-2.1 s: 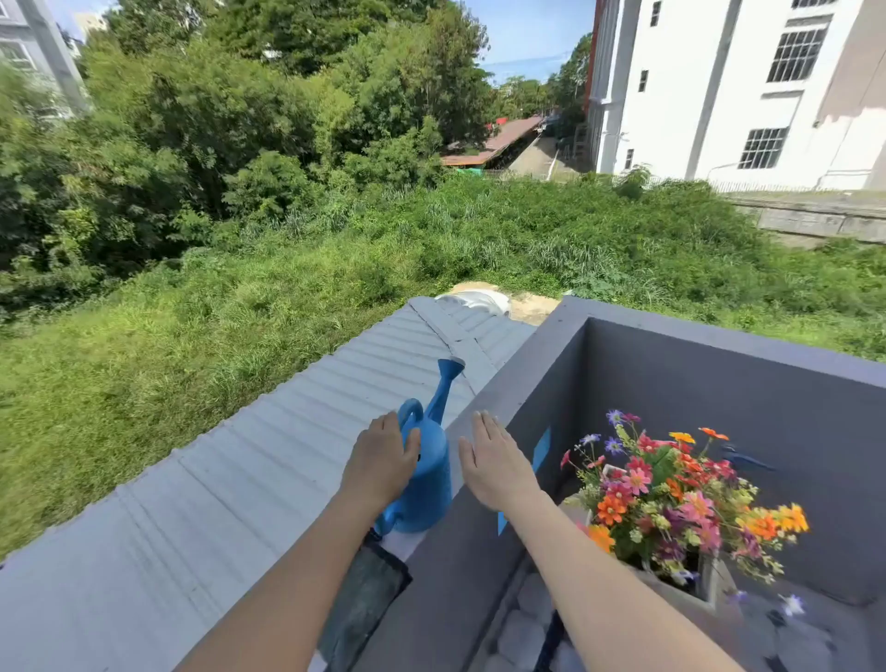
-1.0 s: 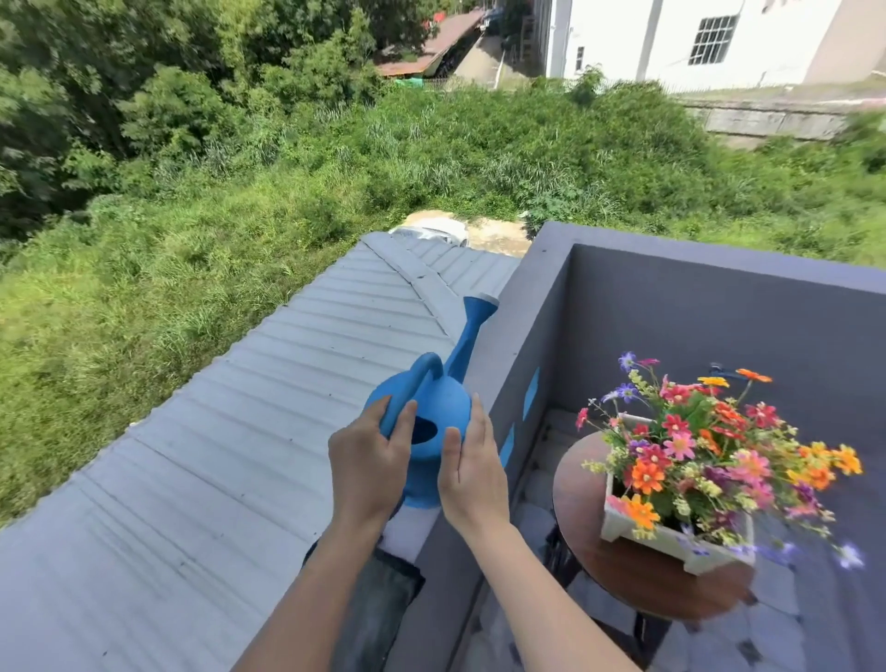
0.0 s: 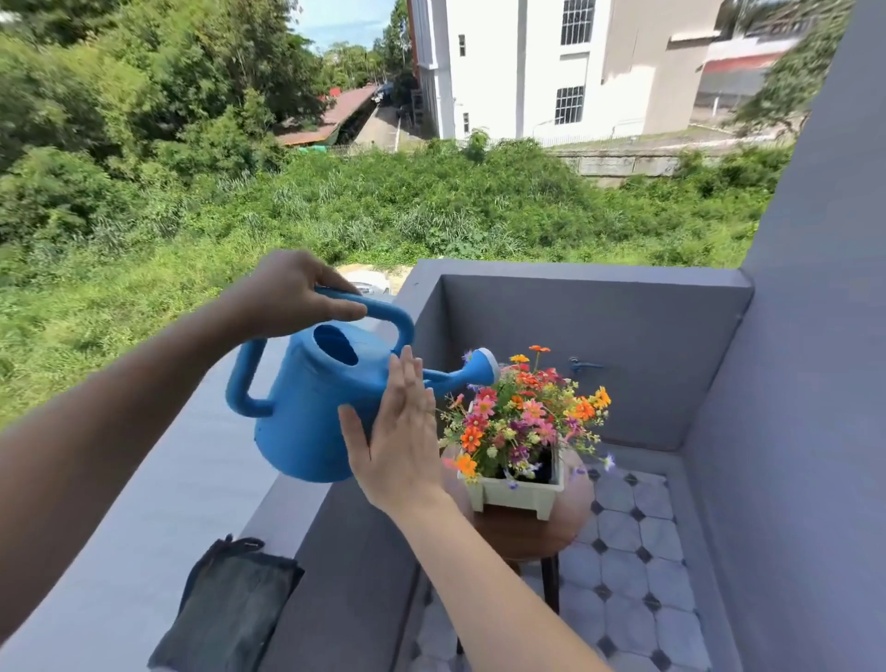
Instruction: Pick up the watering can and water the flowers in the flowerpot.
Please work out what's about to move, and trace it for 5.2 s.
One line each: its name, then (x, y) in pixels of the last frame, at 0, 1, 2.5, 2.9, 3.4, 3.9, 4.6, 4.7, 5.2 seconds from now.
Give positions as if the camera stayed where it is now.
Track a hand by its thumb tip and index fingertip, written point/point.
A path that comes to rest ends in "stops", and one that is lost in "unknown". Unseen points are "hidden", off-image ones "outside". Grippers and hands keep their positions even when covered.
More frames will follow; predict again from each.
blue watering can: (332, 398) (222, 433) (244, 401) (275, 422) (298, 380) (300, 396) (308, 393) (319, 378) (262, 358)
left hand: (364, 308)/(360, 299) (318, 338)/(320, 328) (335, 290)/(331, 288) (376, 316)/(373, 316) (377, 282)/(369, 282) (388, 297)/(381, 295) (405, 292)/(396, 291) (407, 278)/(396, 277) (351, 272)/(340, 270)
right hand: (346, 404)/(392, 350) (266, 453)/(324, 386) (278, 422)/(323, 339) (300, 451)/(352, 370) (322, 413)/(362, 332) (324, 422)/(375, 339) (338, 417)/(387, 337) (342, 399)/(392, 322) (291, 391)/(332, 312)

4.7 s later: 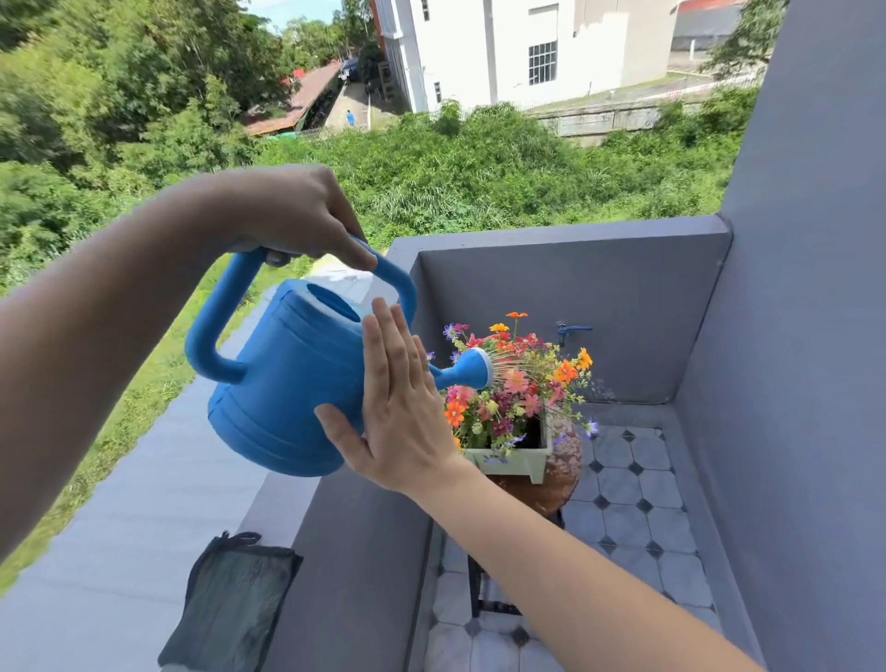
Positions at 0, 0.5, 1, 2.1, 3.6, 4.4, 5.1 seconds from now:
blue watering can: (295, 374) (245, 367) (273, 338) (272, 365) (295, 394) (275, 398) (293, 396)
left hand: (377, 264)/(366, 265) (321, 264)/(311, 263) (333, 231)/(320, 234) (352, 258)/(342, 257) (389, 285)/(381, 282) (360, 285)/(353, 284) (245, 313)/(247, 307)
right hand: (325, 392)/(367, 310) (275, 389)/(307, 306) (301, 343)/(345, 263) (304, 376)/(350, 293) (330, 404)/(383, 322) (300, 402)/(355, 315) (290, 379)/(327, 317)

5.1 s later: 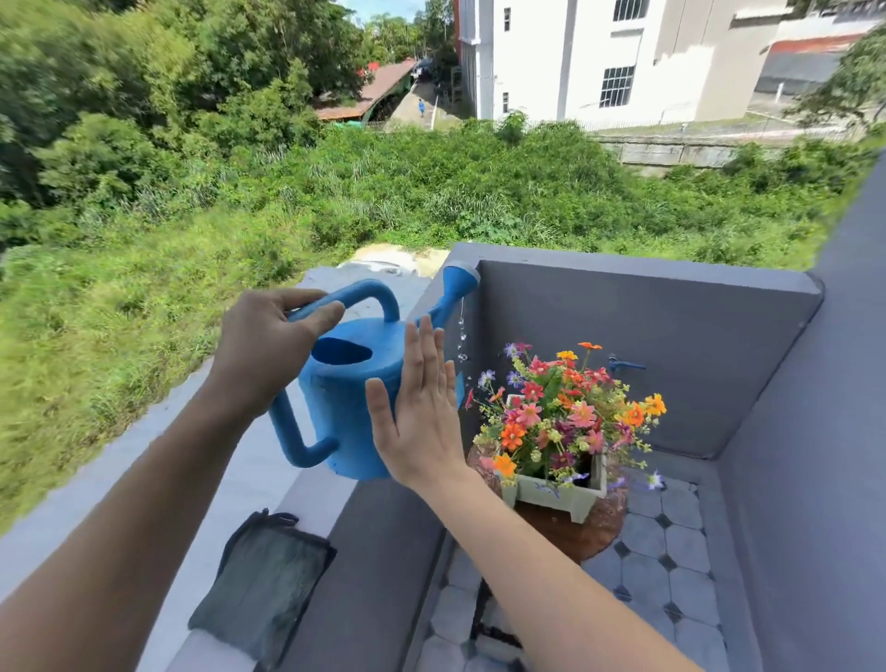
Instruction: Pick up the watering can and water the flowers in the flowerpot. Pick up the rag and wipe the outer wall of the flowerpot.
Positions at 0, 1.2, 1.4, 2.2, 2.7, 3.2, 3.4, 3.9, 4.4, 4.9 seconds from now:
blue watering can: (353, 388) (360, 413) (356, 407) stops
white flowerpot with colorful flowers: (556, 448) (556, 448) (556, 448) (556, 448) (556, 448) (556, 448) (562, 468) (565, 442) (566, 428) (570, 421)
dark gray and yellow rag: (263, 586) (263, 586) (263, 586) (249, 597) (431, 551) (511, 521) (526, 522) (539, 486) (530, 474) (535, 442)
left hand: (338, 302)/(340, 296) (336, 380)/(329, 377) (314, 398)/(316, 405) (261, 553)/(239, 545) (426, 506)/(432, 509) (484, 495)/(472, 489) (507, 486)/(497, 474) (513, 448)/(515, 444) (508, 461)/(500, 449) (526, 449)/(521, 432)
right hand: (374, 378)/(411, 319) (372, 408)/(393, 378) (368, 435)/(397, 405) (303, 552)/(320, 568) (469, 509)/(470, 520) (576, 520)/(598, 518) (569, 501)/(606, 494) (574, 467)/(604, 449) (580, 456)/(601, 437) (585, 456)/(600, 440)

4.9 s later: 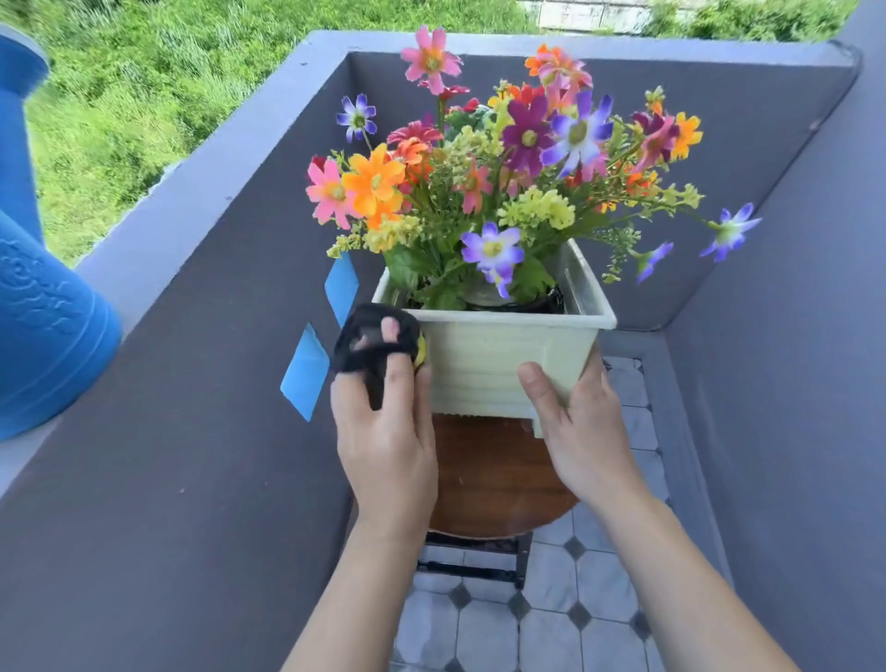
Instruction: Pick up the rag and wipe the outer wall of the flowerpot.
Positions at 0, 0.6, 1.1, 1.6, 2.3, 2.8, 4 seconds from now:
white flowerpot with colorful flowers: (491, 284) (503, 270) (509, 258) (503, 258) (506, 270) (549, 262) (537, 281)
dark gray and yellow rag: (378, 349) (382, 322) (419, 294) (434, 346) (404, 393) (449, 383) (439, 308)
left hand: (410, 360)/(400, 328) (374, 345)/(407, 311) (390, 316)/(445, 309) (431, 371)/(469, 336) (447, 375)/(418, 358) (511, 392)/(471, 419) (485, 328)/(500, 267)
right hand: (526, 357)/(549, 324) (542, 351)/(552, 312) (537, 345)/(553, 304) (545, 344)/(555, 306) (550, 355)/(562, 323) (538, 284)/(663, 295) (591, 345)/(611, 307)

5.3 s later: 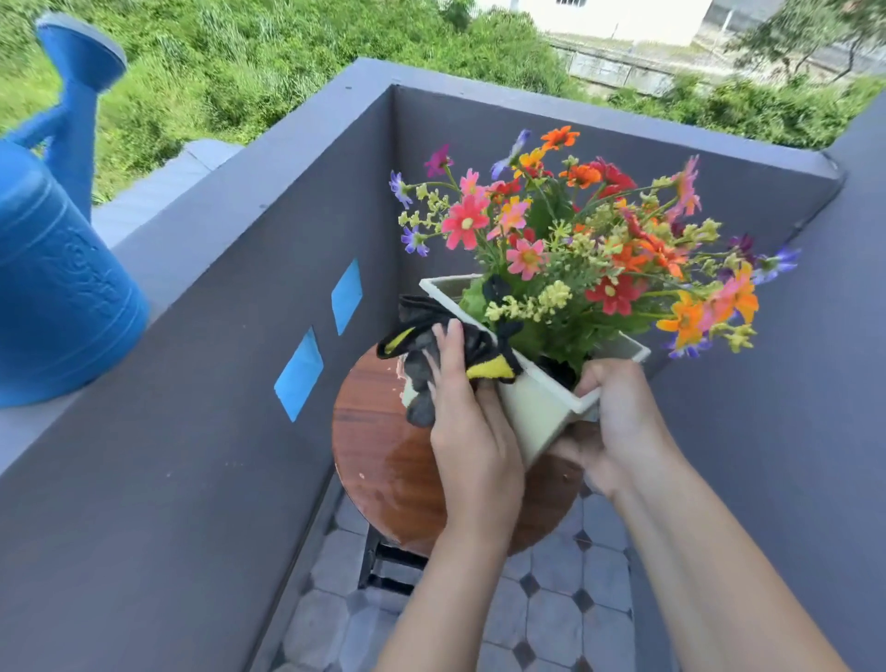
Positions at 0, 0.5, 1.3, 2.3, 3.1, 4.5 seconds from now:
white flowerpot with colorful flowers: (547, 339) (549, 353) (554, 344) (547, 339) (528, 320) (523, 346)
dark gray and yellow rag: (446, 358) (429, 354) (456, 403) (440, 380) (503, 424) (402, 354)
left hand: (469, 371)/(446, 305) (476, 340)/(446, 312) (474, 391)/(457, 361) (447, 370)/(445, 345) (523, 455)/(550, 415) (431, 338)/(416, 327)
right hand: (579, 405)/(576, 363) (619, 403)/(611, 377) (562, 365)/(653, 377) (609, 366)/(617, 364) (586, 351)/(627, 356) (641, 357)/(583, 359)

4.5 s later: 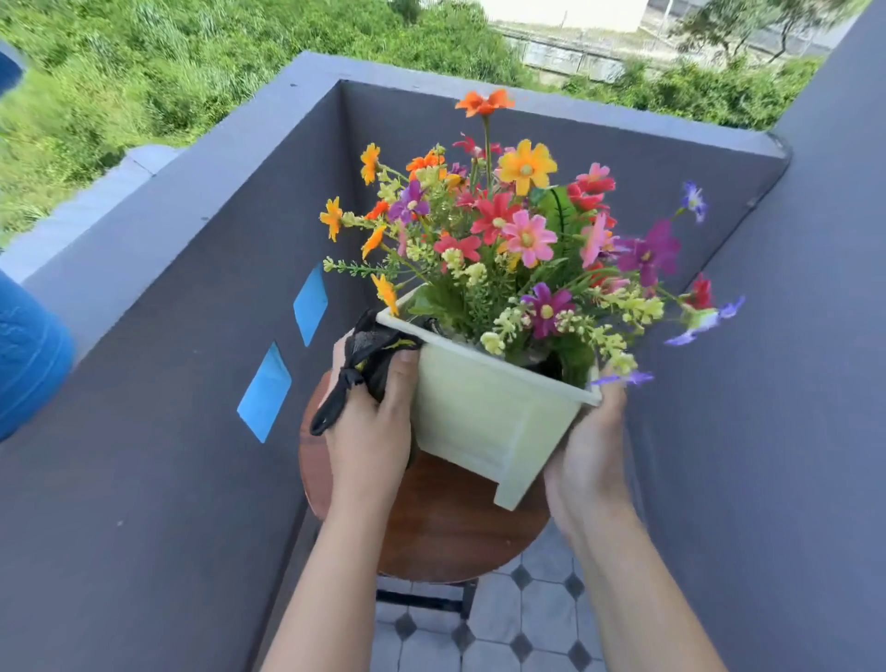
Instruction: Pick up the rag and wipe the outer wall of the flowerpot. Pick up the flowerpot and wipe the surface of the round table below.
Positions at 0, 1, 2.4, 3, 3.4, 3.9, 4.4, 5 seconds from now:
white flowerpot with colorful flowers: (498, 344) (504, 329) (507, 343) (513, 344) (544, 277) (610, 225) (615, 238) (632, 235)
dark gray and yellow rag: (371, 363) (415, 406) (374, 350) (372, 359) (373, 392) (412, 429) (449, 525) (508, 461)
left hand: (401, 343)/(385, 333) (451, 371)/(441, 327) (387, 347)/(387, 337) (389, 351)/(370, 332) (355, 357)/(357, 356) (452, 476)/(434, 432) (455, 542)/(468, 516) (545, 446)/(531, 410)
right hand: (619, 346)/(561, 351) (560, 337)/(572, 339) (567, 365)/(593, 369) (564, 371)/(567, 396) (610, 335)/(600, 337) (674, 268)/(680, 271) (679, 271)/(690, 282) (681, 275)/(726, 270)

